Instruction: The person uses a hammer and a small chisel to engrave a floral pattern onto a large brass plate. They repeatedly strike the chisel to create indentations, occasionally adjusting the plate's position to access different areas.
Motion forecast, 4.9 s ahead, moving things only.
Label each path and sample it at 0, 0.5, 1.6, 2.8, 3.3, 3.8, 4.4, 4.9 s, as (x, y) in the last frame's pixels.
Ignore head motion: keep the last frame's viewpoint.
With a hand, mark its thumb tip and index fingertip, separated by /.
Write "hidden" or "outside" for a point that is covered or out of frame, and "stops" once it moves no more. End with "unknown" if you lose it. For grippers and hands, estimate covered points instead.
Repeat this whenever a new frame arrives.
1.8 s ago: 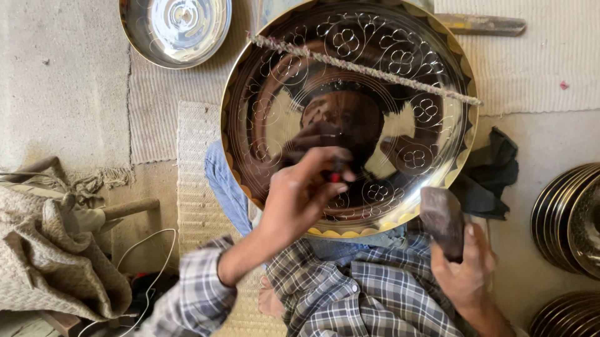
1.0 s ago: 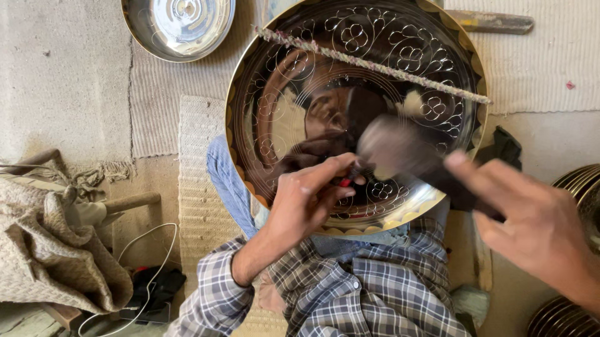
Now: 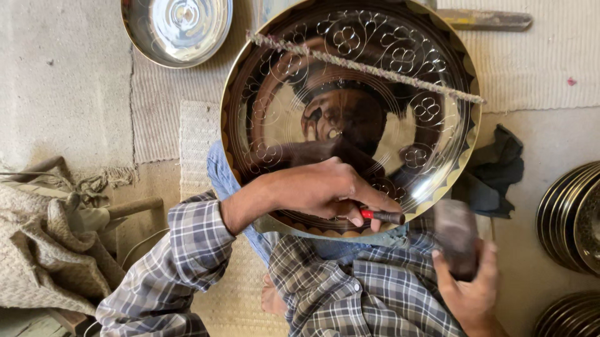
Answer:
dark wooden mallet block: (457, 239) (430, 229) (442, 163) (525, 267) (436, 207) (425, 174) (428, 171) (467, 217)
small chisel with red band: (377, 215) (371, 209) (348, 183) (382, 218) (371, 200) (333, 180) (354, 185) (383, 208)
left hand: (362, 220)/(408, 209) (346, 212)/(396, 199) (348, 195)/(355, 162) (367, 228)/(407, 213) (356, 210)/(390, 186) (341, 191)/(332, 159) (352, 194)/(366, 165) (369, 217)/(404, 196)
right hand: (435, 257)/(475, 240) (433, 257)/(461, 231) (478, 207)/(462, 146) (455, 263)/(478, 249) (458, 242)/(480, 201) (479, 213)/(453, 161) (482, 211)/(460, 156) (458, 255)/(488, 210)

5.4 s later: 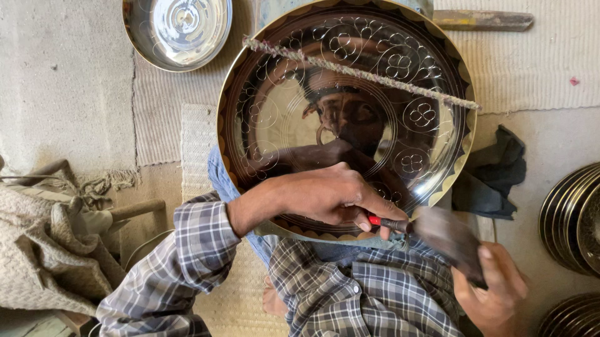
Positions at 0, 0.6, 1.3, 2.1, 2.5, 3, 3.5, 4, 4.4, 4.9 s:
dark wooden mallet block: (452, 243) (452, 211) (431, 156) (420, 118) (431, 151) (467, 196) (450, 212) (498, 208) (495, 212) (428, 168)
small chisel with red band: (384, 223) (363, 188) (347, 184) (328, 183) (359, 184) (385, 199) (382, 202) (387, 200) (386, 203) (350, 182)
left hand: (368, 227)/(409, 218) (351, 198)/(372, 171) (344, 196)/(352, 162) (338, 187)/(322, 168) (358, 193)/(365, 167) (373, 205)/(403, 188) (364, 214)/(399, 189) (372, 206)/(410, 193) (363, 207)/(405, 197) (343, 186)/(352, 153)
right hand: (454, 265)/(491, 246) (466, 242)/(487, 209) (480, 200)/(452, 143) (476, 168)/(425, 122) (495, 196)/(442, 148) (479, 235)/(509, 186) (472, 238)/(492, 202) (474, 234)/(509, 203) (469, 233)/(494, 214) (487, 198)/(466, 144)

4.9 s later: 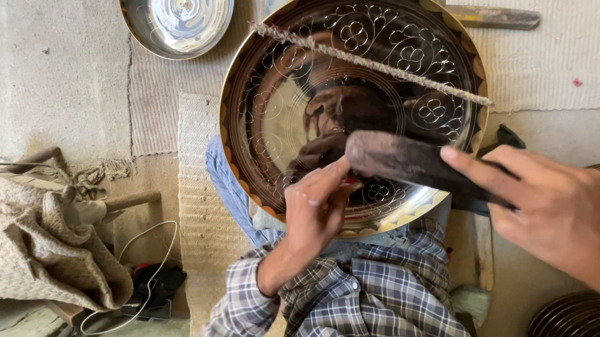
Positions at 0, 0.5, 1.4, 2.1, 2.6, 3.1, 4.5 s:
dark wooden mallet block: (429, 166) (399, 143) (554, 245) (521, 212) (446, 166) (414, 151) (468, 187)
small chisel with red band: (352, 178) (328, 181) (377, 188) (376, 186) (354, 177) (335, 179) (387, 192)
left hand: (344, 181)/(354, 149) (339, 185)/(323, 174) (349, 190)/(390, 175) (351, 190)/(390, 178) (352, 178)/(370, 163) (348, 187)/(332, 160) (374, 201)/(400, 175)
right hand: (488, 197)/(470, 142) (484, 168)/(421, 121) (501, 232)/(525, 234) (465, 231)/(520, 215) (475, 205)/(474, 163) (490, 176)/(438, 133) (491, 232)/(491, 174)

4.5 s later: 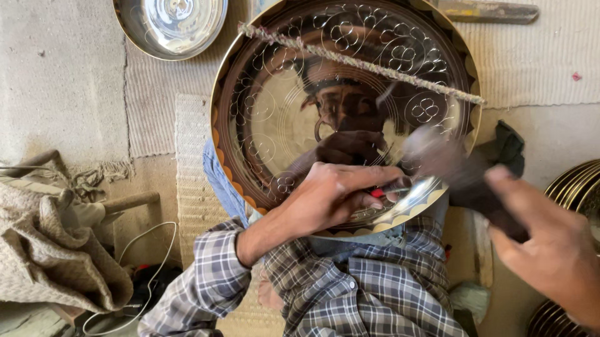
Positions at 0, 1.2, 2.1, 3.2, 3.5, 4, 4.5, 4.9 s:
dark wooden mallet block: (466, 183) (507, 255) (428, 173) (473, 164) (462, 208) (539, 256) (495, 210) (516, 171)
small chisel with red band: (384, 190) (394, 215) (356, 183) (379, 183) (387, 198) (394, 208) (387, 196) (372, 180)
left hand: (372, 200)/(396, 173) (375, 214)/(419, 215) (345, 192)/(362, 164) (357, 192)/(389, 164) (357, 198)/(409, 184) (373, 209)/(414, 210) (358, 194)/(411, 187) (353, 187)/(382, 161)
right hand: (490, 228)/(489, 171) (462, 248)/(522, 259) (481, 207)/(460, 157) (490, 216)/(486, 157) (465, 236)/(481, 200) (469, 245)/(532, 233) (467, 234)/(517, 210) (489, 198)/(512, 183)

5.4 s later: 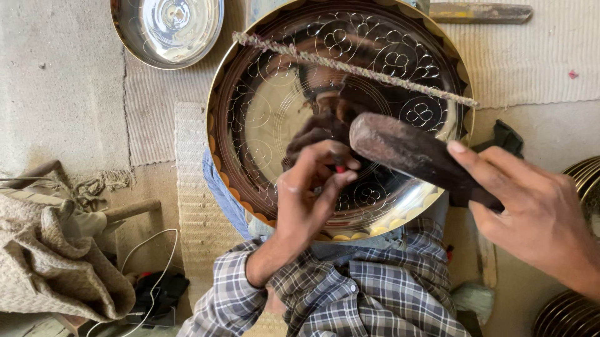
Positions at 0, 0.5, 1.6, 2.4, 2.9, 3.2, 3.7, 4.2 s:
dark wooden mallet block: (425, 159) (408, 151) (483, 209) (518, 230) (462, 190) (452, 176) (554, 175) (444, 161)
small chisel with red band: (340, 167) (337, 174) (389, 197) (394, 202) (383, 186) (350, 164) (372, 183) (355, 175)
left hand: (349, 173)/(344, 154) (350, 174)/(337, 164) (376, 198)/(414, 191) (368, 198)/(416, 201) (346, 191)/(400, 173) (350, 170)/(364, 142) (353, 192)/(386, 168) (344, 179)/(362, 152)
right hand: (481, 197)/(456, 147) (482, 169)/(434, 136) (472, 230)/(491, 211) (465, 235)/(500, 225) (483, 219)/(511, 191) (472, 218)/(486, 165) (490, 209)/(522, 196) (486, 196)/(476, 140)

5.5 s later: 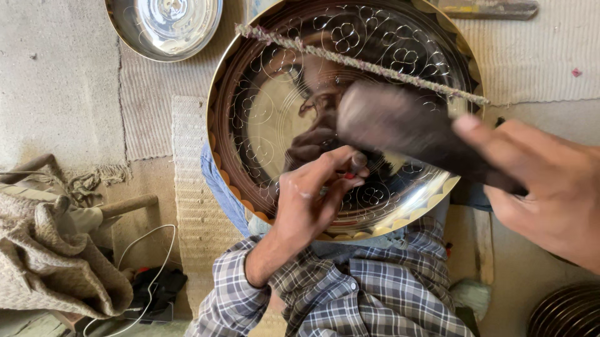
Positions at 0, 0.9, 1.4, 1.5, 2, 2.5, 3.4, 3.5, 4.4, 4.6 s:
dark wooden mallet block: (429, 136) (540, 250) (486, 207) (445, 196) (446, 178) (425, 147) (496, 151) (445, 170) (485, 188) (497, 185)
small chisel with red band: (352, 170) (387, 201) (380, 189) (376, 178) (371, 179) (338, 163) (375, 174) (367, 178) (381, 157) (388, 161)
left hand: (349, 178)/(356, 154) (361, 191)/(405, 203) (350, 191)/(394, 181) (352, 179)/(395, 168) (347, 184)/(388, 163) (347, 171)/(337, 149) (353, 186)/(385, 156) (349, 187)/(381, 166) (378, 172)/(394, 131) (375, 170)/(402, 141)
right hand: (495, 182)/(446, 133) (478, 232)/(521, 225) (463, 228)/(484, 204) (460, 226)/(485, 194) (487, 204)/(491, 175) (496, 188)/(466, 136) (484, 199)/(515, 143) (496, 199)/(498, 148) (457, 220)/(510, 187) (476, 214)/(529, 185)

